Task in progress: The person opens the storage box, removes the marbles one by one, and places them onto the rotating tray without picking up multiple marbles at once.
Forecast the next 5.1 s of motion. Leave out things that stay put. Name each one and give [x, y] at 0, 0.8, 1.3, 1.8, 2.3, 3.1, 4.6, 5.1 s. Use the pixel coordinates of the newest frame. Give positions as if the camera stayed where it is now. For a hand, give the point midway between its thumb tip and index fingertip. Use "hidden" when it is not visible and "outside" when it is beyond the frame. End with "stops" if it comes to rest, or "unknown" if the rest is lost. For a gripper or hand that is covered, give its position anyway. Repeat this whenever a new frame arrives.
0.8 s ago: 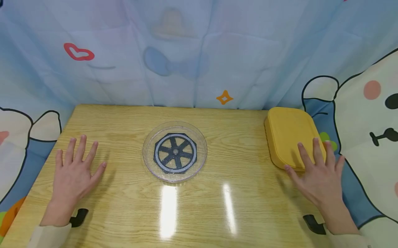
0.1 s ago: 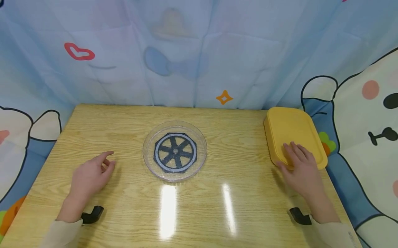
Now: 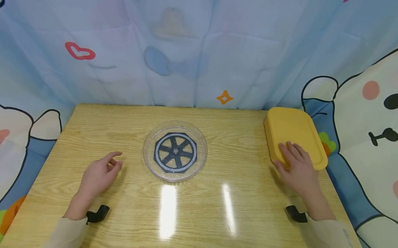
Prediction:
yellow storage box: [293, 141] [286, 145] [275, 147] [256, 151] [244, 156] stops
yellow box lid: [297, 138] [289, 142] [277, 144] [258, 148] [244, 154] [245, 153] [296, 153] [289, 159]
left hand: [136, 157] [158, 151] [163, 153] stops
right hand: [285, 152] [275, 157] [262, 163] [244, 172] [231, 175] [233, 172] [330, 161] [323, 169]

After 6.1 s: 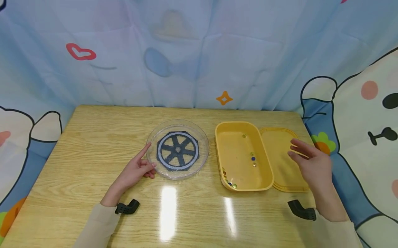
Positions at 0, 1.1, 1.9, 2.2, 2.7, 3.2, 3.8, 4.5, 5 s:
yellow-green marble: [223, 169] [223, 169] [224, 169] [223, 168] [226, 154] [208, 139] [187, 147] [187, 154] [186, 160]
right hand: [299, 145] [234, 164] [233, 168] [234, 166] [237, 153] [220, 140] [199, 147] [211, 141] [230, 141]

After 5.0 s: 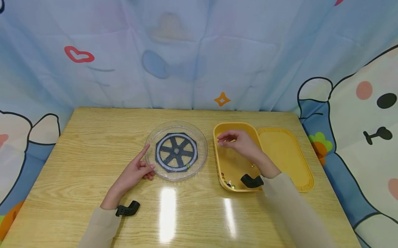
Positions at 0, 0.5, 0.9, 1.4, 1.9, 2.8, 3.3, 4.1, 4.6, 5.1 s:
red marble: [223, 174] [223, 174] [223, 173] [223, 171] [224, 165] [213, 147] [199, 141] [188, 148] [173, 167] [173, 167]
right hand: [228, 141] [231, 161] [234, 172] [233, 172] [234, 164] [224, 147] [210, 142] [200, 147] [213, 142] [232, 151]

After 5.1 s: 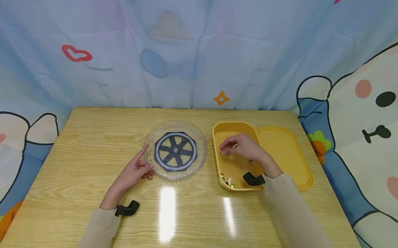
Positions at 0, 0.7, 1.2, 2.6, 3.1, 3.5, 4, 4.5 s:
amber marble: [222, 175] [222, 175] [222, 173] [204, 146] [187, 146] [186, 147] [175, 175] [175, 175]
right hand: [231, 150] [234, 173] [233, 172] [215, 146] [199, 146] [199, 147] [213, 144] [233, 154]

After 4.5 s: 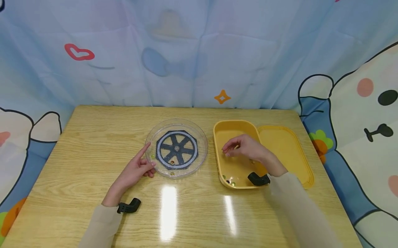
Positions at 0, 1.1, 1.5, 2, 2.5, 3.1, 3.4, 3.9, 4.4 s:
teal green marble: [225, 177] [225, 177] [223, 175] [225, 161] [214, 147] [197, 141] [192, 143] [180, 172] [180, 172]
right hand: [234, 152] [236, 177] [235, 173] [235, 161] [225, 147] [209, 142] [204, 144] [210, 143] [230, 148]

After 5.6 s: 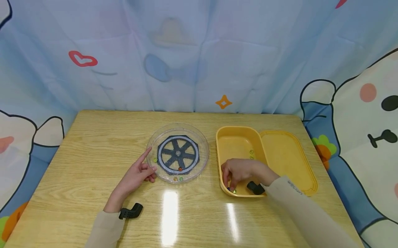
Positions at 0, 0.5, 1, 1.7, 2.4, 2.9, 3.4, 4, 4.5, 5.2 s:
dark blue marble: [228, 188] [227, 187] [224, 178] [219, 155] [199, 151] [187, 173] stops
light green marble: [234, 192] [234, 192] [234, 192] [234, 192] [234, 192] [234, 192] [234, 192] [234, 192] [235, 191] [232, 184]
right hand: [239, 187] [238, 185] [235, 177] [230, 154] [213, 150] [210, 151] [223, 153] [243, 187] [245, 190] [241, 181]

